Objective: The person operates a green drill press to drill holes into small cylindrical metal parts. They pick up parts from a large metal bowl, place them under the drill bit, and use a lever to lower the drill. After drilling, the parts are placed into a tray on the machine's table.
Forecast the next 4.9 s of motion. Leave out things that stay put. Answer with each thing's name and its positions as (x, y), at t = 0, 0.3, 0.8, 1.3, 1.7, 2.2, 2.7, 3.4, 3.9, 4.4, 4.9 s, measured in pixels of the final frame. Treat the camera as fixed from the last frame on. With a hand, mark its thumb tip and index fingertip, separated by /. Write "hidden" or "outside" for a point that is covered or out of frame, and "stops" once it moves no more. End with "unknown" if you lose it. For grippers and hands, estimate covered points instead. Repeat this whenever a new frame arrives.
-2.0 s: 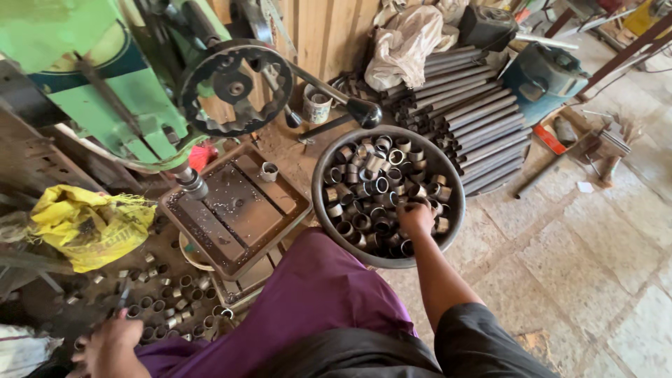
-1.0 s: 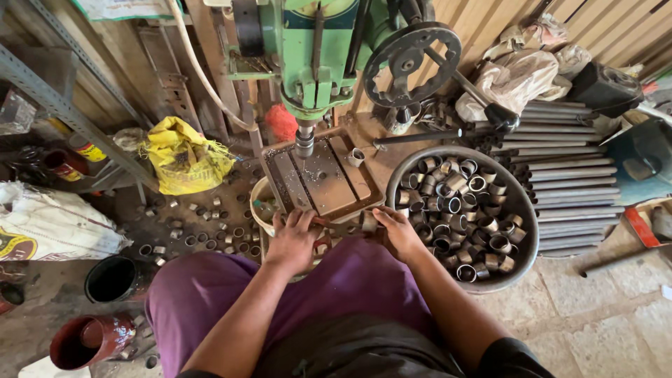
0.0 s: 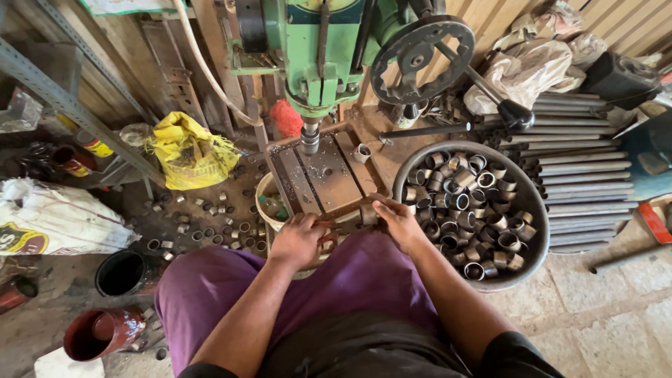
metal pliers: (335, 222) (300, 208) (288, 189) stops
short metal pipe sleeve: (369, 214) (320, 193) (304, 172) stops
black drill press feed wheel with lever handles: (421, 60) (421, 60) (428, 65) (435, 65) (439, 68) (440, 69) (439, 72) (435, 70) (450, 69) (442, 72) (440, 76)
left hand: (319, 235)/(324, 230) (284, 218)/(280, 206) (281, 197)/(274, 188) (283, 196)/(276, 189) (282, 197)/(275, 190) (284, 196)/(276, 190) (283, 197)/(274, 191) stops
right hand: (376, 203)/(371, 197) (441, 161)/(423, 164) (500, 90)/(494, 79) (471, 109)/(464, 106) (453, 113)/(448, 114) (441, 113)/(436, 111) (437, 118)/(436, 112) (427, 116)/(428, 113) (430, 117)/(430, 115) (431, 111)/(429, 125) outside

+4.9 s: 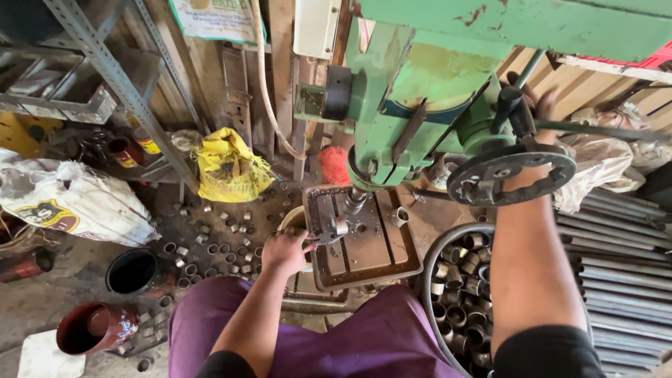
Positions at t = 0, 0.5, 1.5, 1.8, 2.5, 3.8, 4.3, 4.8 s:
metal pliers: (322, 238) (322, 238) (320, 239) (321, 240) (319, 239) (283, 253) (378, 309) (376, 307)
short metal pipe sleeve: hidden hidden hidden hidden hidden hidden (426, 305) (410, 307)
black drill press feed wheel with lever handles: (509, 174) (504, 176) (486, 171) (483, 168) (511, 173) stops
left hand: (313, 247)/(306, 237) (313, 245)/(304, 237) (312, 246)/(303, 237) (313, 249)/(304, 241) (307, 261)/(301, 237) (274, 277)/(272, 263) (354, 323)/(359, 309) (361, 319)/(358, 309)
right hand: (560, 92)/(516, 81) (582, 166)/(559, 150) (503, 216)/(518, 197) (487, 210)/(501, 194) (571, 259)/outside (475, 311)/(474, 313) (437, 297)/(428, 287) (418, 294)/(408, 290)

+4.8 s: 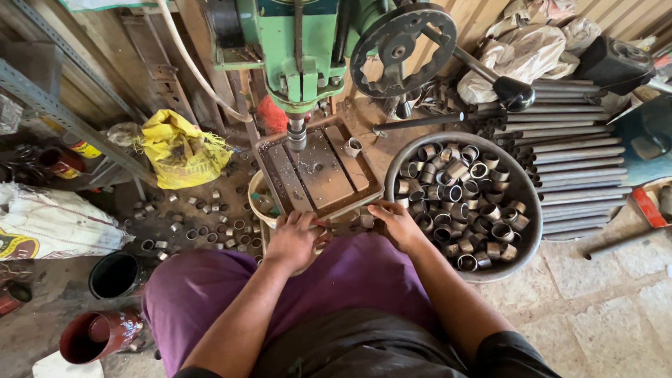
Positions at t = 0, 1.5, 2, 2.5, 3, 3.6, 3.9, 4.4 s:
metal pliers: (334, 228) (275, 184) stops
short metal pipe sleeve: (366, 219) (289, 167) stops
black drill press feed wheel with lever handles: (401, 50) (404, 62) (401, 69) (394, 68) (395, 71) (396, 67) (399, 64) (420, 68)
left hand: (322, 241)/(319, 234) (268, 193)/(258, 186) stops
right hand: (372, 206)/(364, 207) (442, 101)/(435, 89) (414, 108)/(410, 109) (411, 105)/(409, 107) (409, 109)/(408, 104) (407, 104)/(412, 92) (406, 102)/(410, 92) (423, 95)/(413, 118)

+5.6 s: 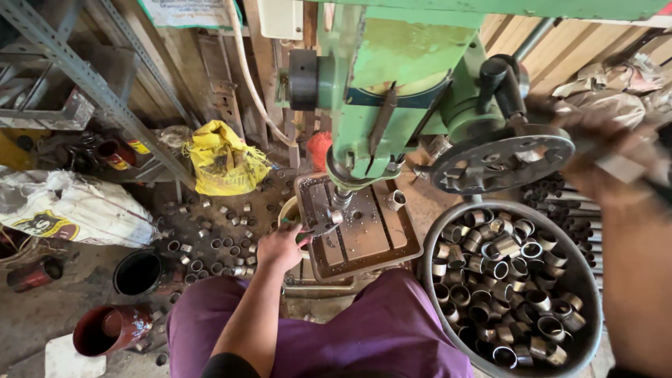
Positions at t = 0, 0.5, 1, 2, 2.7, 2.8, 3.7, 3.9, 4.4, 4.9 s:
metal pliers: (318, 229) (318, 230) (318, 230) (317, 234) (263, 246) (247, 254) (340, 259) (359, 271) (386, 291) (379, 299)
short metal pipe sleeve: hidden hidden hidden hidden hidden hidden (479, 289) (470, 273) (435, 272) (413, 291)
black drill press feed wheel with lever handles: (500, 160) (493, 155) (493, 146) (494, 138) stops
left hand: (306, 239)/(302, 229) (307, 240)/(301, 229) (308, 239)/(301, 231) (304, 252)/(299, 242) (258, 268)/(254, 261) (253, 274)/(248, 267) (318, 284)/(325, 272) (334, 295)/(343, 282) (353, 322)/(366, 311) (345, 331)/(367, 324)
right hand: (654, 171)/(600, 132) (500, 192)/(506, 179) (489, 184)/(495, 177) (582, 223)/outside (504, 287)/(520, 270) (503, 287)/(517, 272) (483, 285)/(482, 278) (489, 277)/(478, 268) (433, 293)/(443, 251) (418, 313)/(417, 251)

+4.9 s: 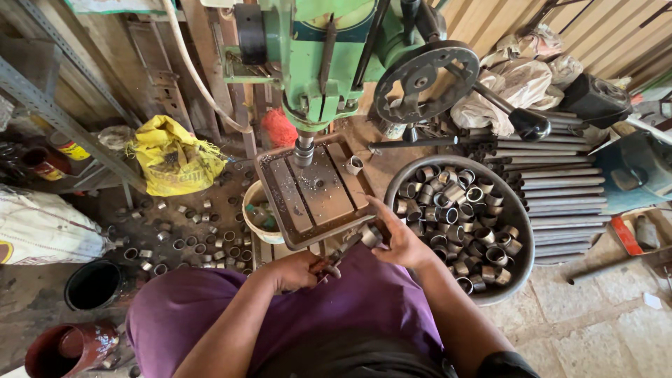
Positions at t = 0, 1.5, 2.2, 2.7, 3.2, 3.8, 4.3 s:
metal pliers: (342, 251) (278, 199) stops
short metal pipe sleeve: (371, 236) (295, 184) stops
left hand: (314, 284)/(334, 275) (271, 208)/(260, 202) stops
right hand: (376, 252)/(369, 197) (461, 127)/(451, 120) (434, 135)/(434, 126) (433, 137)/(434, 130) (428, 134)/(433, 124) (425, 132)/(430, 120) (422, 130)/(427, 122)

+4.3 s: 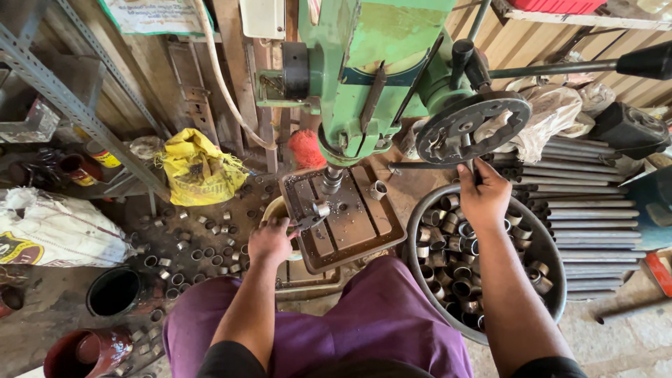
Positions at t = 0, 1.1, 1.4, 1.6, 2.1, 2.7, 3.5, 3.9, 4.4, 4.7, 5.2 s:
metal pliers: (306, 224) (304, 221) (304, 225) (304, 224) (304, 223) (314, 224) (268, 231) (217, 262) (283, 244) (358, 264) (356, 262)
short metal pipe sleeve: (321, 209) (320, 207) (320, 212) (321, 210) (321, 210) (329, 208) (283, 211) hidden hidden hidden hidden
short metal pipe sleeve: hidden hidden hidden hidden hidden hidden hidden hidden (440, 259) (397, 255) (384, 252)
black drill press feed wheel with lever handles: (472, 128) (473, 129) (472, 137) (468, 129) (466, 131) (486, 131) stops
left hand: (297, 232)/(286, 226) (296, 231)/(286, 225) (292, 235)/(285, 228) (294, 233)/(286, 225) (295, 233)/(285, 225) (300, 240)/(294, 222) (258, 256)/(252, 246) (223, 269)/(198, 263) (270, 270)/(276, 260) (341, 275)/(349, 265) (345, 277)/(346, 270)
right hand: (461, 166)/(466, 158) (578, 18)/(490, 25) (503, 162)/(493, 151) (478, 172)/(472, 166) (472, 174)/(469, 165) (577, 195)/(632, 165) (478, 306)/(507, 298) (484, 289)/(499, 288) (435, 271)/(441, 248) (407, 243)/(398, 251) (405, 240)/(401, 243)

